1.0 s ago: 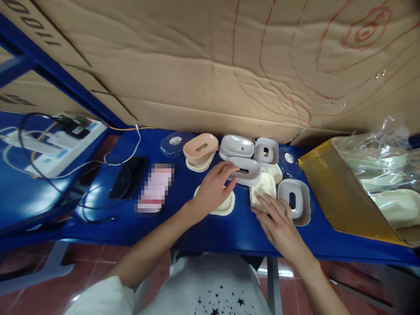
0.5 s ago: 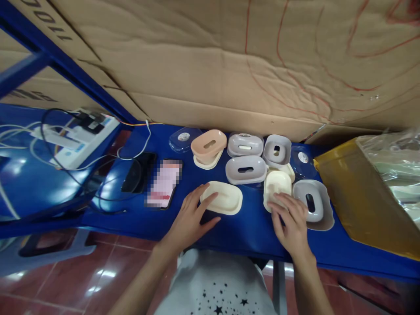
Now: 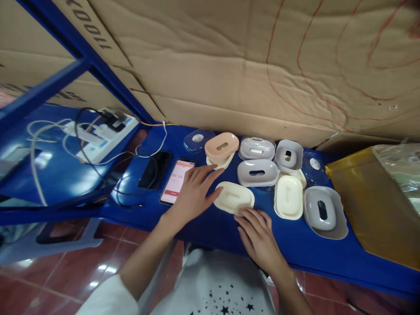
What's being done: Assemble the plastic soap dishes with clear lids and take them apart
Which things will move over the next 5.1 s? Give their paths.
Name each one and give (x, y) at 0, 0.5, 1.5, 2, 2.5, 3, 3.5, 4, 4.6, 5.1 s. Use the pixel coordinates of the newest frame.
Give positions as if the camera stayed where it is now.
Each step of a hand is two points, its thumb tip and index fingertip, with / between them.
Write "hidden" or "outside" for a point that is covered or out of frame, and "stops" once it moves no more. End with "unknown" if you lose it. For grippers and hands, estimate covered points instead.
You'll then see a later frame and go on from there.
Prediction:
cream oval soap dish base: (234, 198) (233, 209) (238, 215) hidden hidden hidden hidden hidden hidden hidden
grey oval slotted soap tray: (257, 172) (257, 172) (258, 172) (237, 214) (237, 217) (238, 213) stops
clear oval lid with white sticker: (198, 140) (198, 140) (198, 140) (198, 140) (198, 140) (198, 140) (199, 140) (197, 139) (239, 210) (241, 211)
left hand: (219, 185)/(222, 169) (218, 175)/(220, 164) (251, 186)/(254, 159) (227, 232)/(229, 201) (227, 233)/(232, 207) (222, 174)/(222, 150) (202, 152)/(201, 130) (199, 148)/(198, 133) (232, 226)/(239, 208) (236, 229)/(244, 210)
right hand: (242, 229)/(233, 218) (246, 232)/(235, 224) (263, 242)/(255, 237) (251, 237)/(250, 218) (254, 234)/(246, 224) (253, 232)/(248, 219) (256, 233)/(254, 217) (256, 233)/(254, 216) (254, 236)/(270, 215) (254, 232)/(255, 211)

